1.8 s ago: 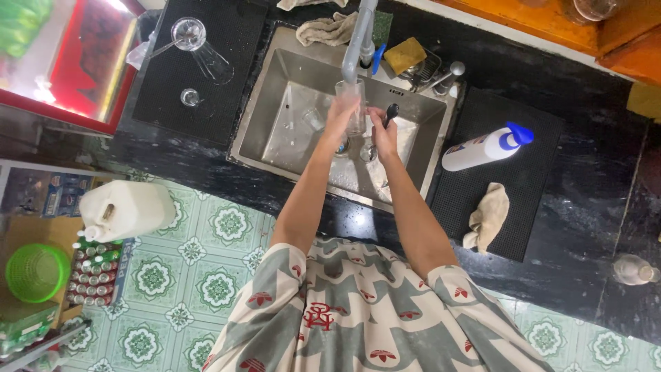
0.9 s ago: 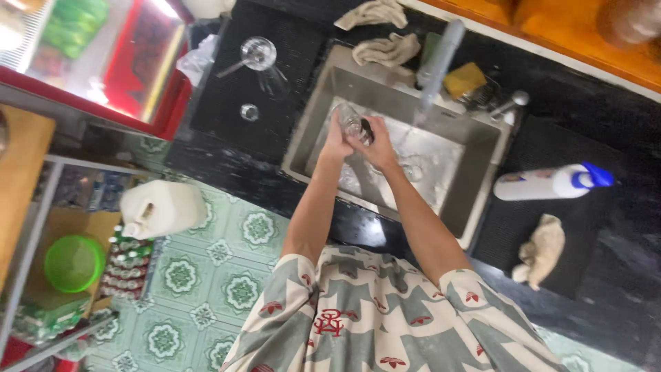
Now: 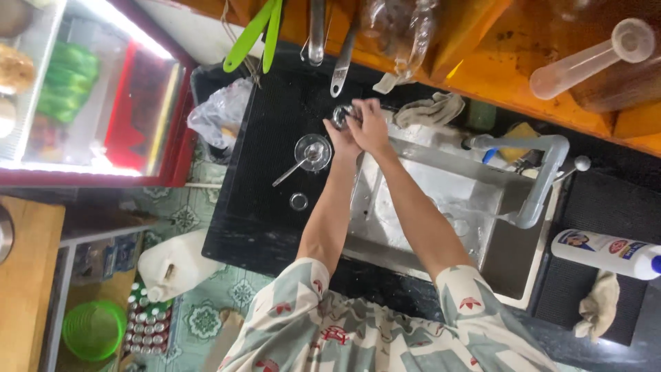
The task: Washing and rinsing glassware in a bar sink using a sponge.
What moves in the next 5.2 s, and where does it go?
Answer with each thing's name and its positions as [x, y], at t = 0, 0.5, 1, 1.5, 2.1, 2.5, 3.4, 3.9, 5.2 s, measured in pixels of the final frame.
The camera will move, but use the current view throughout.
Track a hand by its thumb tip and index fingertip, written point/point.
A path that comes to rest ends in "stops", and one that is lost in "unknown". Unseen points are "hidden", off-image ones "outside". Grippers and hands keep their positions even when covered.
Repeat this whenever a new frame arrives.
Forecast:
tall clear glass: [343, 117] [341, 110] [342, 108] [356, 80] stops
long metal bar spoon: [354, 112] [345, 95] [370, 100] [381, 90] [355, 88] [350, 88] [341, 95] [359, 100] [346, 72]
small clear glass: [461, 226] [461, 226] [461, 226] [461, 226] [461, 226] [461, 226] [461, 226] [461, 226] [473, 191]
left hand: [324, 119]/[354, 107] [348, 123]/[366, 117] [368, 123]/[374, 115] [377, 113]/[377, 114] [341, 96]/[338, 83] [342, 100]/[339, 87] [335, 103]/[327, 88] [359, 105]/[355, 81] [488, 155]/[482, 163]
right hand: [348, 118]/[354, 101] [344, 101]/[343, 85] [337, 106]/[338, 85] [365, 88]/[364, 83] [341, 97]/[346, 91] [339, 101]/[344, 92] [345, 103]/[349, 89] [361, 104]/[364, 82] [461, 196]/[474, 184]

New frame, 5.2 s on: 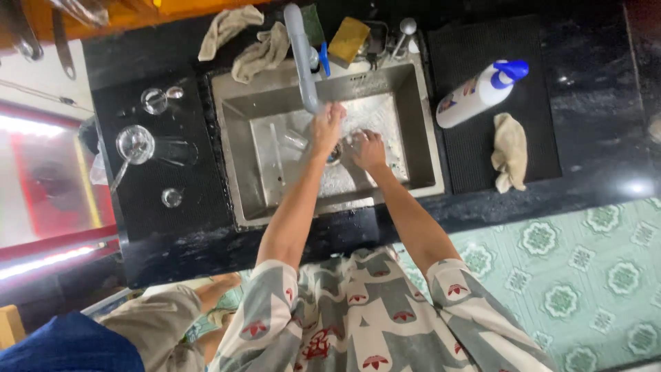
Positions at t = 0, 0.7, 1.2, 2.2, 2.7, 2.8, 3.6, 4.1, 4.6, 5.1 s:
small clear glass: [356, 141] [338, 119] [326, 119] [318, 120] [321, 128] [319, 129] [328, 115] [235, 129] [203, 137] [123, 151]
left hand: [337, 103]/[342, 112] [340, 124]/[337, 106] [334, 128]/[328, 106] [322, 123]/[324, 103] [324, 125]/[327, 114] [316, 116]/[321, 109] [297, 126]/[301, 122] [247, 125]/[267, 129] [226, 143]/[246, 133] [235, 132]/[251, 128]
right hand: [350, 150]/[355, 134] [327, 130]/[342, 104] [338, 109]/[339, 108] [325, 106]/[332, 103] [350, 111]/[331, 114] [354, 107]/[327, 119] [328, 109]/[346, 101] [245, 137]/[240, 116] [210, 148]/[203, 127] [234, 126]/[226, 111]

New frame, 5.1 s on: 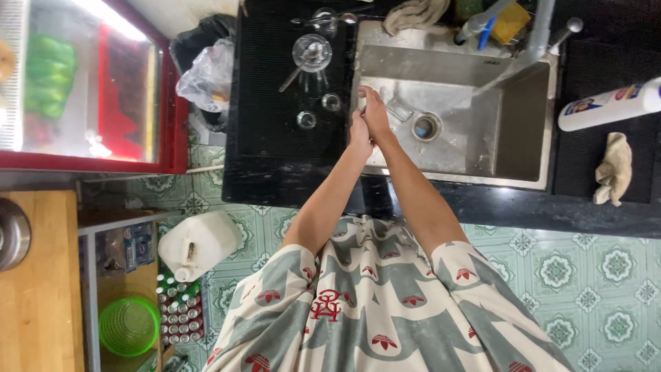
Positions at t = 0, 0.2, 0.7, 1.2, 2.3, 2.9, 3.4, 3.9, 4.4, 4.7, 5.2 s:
small clear glass: [399, 110] [388, 110] [366, 112] [393, 105] [401, 98] [407, 96] [419, 85] [412, 76] [405, 91] [394, 104] [408, 104]
left hand: [357, 110]/[370, 109] [365, 113]/[373, 118] [339, 131]/[346, 132] [357, 129]/[364, 132] [380, 101]/[384, 90] [382, 95]/[386, 95] [400, 53]/[401, 56] [387, 40]/[380, 43] [382, 79]/[378, 81] [373, 109]/[383, 106] [381, 105]/[375, 95]
right hand: [362, 105]/[360, 87] [367, 115]/[370, 97] [363, 127]/[375, 105] [382, 117]/[397, 94] [399, 96]/[406, 83] [399, 109]/[418, 80] [403, 99]/[424, 73] [396, 91]/[412, 60] [394, 102]/[410, 76] [404, 83]/[383, 97] [396, 112]/[415, 95]

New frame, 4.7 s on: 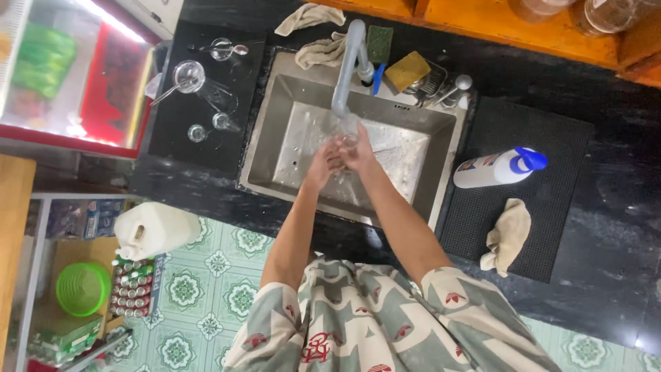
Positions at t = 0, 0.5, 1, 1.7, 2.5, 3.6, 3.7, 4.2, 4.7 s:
small clear glass: [346, 139] [357, 139] [358, 152] [349, 145] [346, 149] [330, 149] [318, 147] [247, 157] [257, 158]
blue faucet lever: [378, 79] [378, 79] [378, 79] [378, 79] [374, 103] [385, 98] stops
left hand: [327, 141]/[340, 139] [331, 139]/[328, 128] [331, 126]/[343, 144] [339, 144]/[346, 144] [350, 152]/[346, 147] [332, 162]/[325, 142] [317, 163]/[312, 142] [237, 171]/[234, 159] [248, 176]/[245, 152]
right hand: [360, 122]/[340, 132] [345, 147]/[363, 135] [343, 162]/[358, 145] [355, 137]/[340, 147] [377, 101]/[370, 114] [348, 155]/[340, 156] [329, 155]/[326, 155] [240, 170]/[243, 165] [252, 177]/[254, 170]

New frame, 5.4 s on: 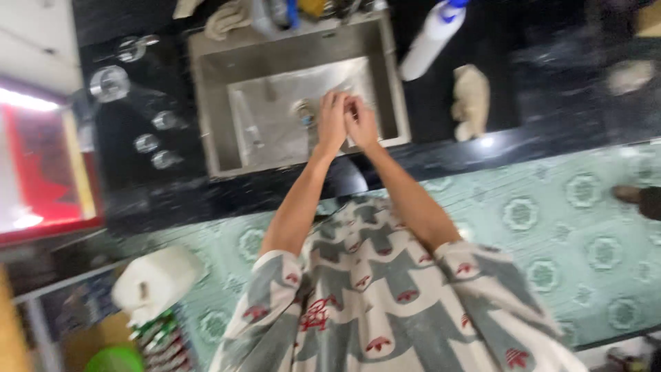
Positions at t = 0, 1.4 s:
beige cloth: [471, 101] [449, 116]
left hand: [348, 108]/[348, 94] [454, 141]/[460, 110]
right hand: [347, 114]/[345, 105] [451, 134]/[450, 118]

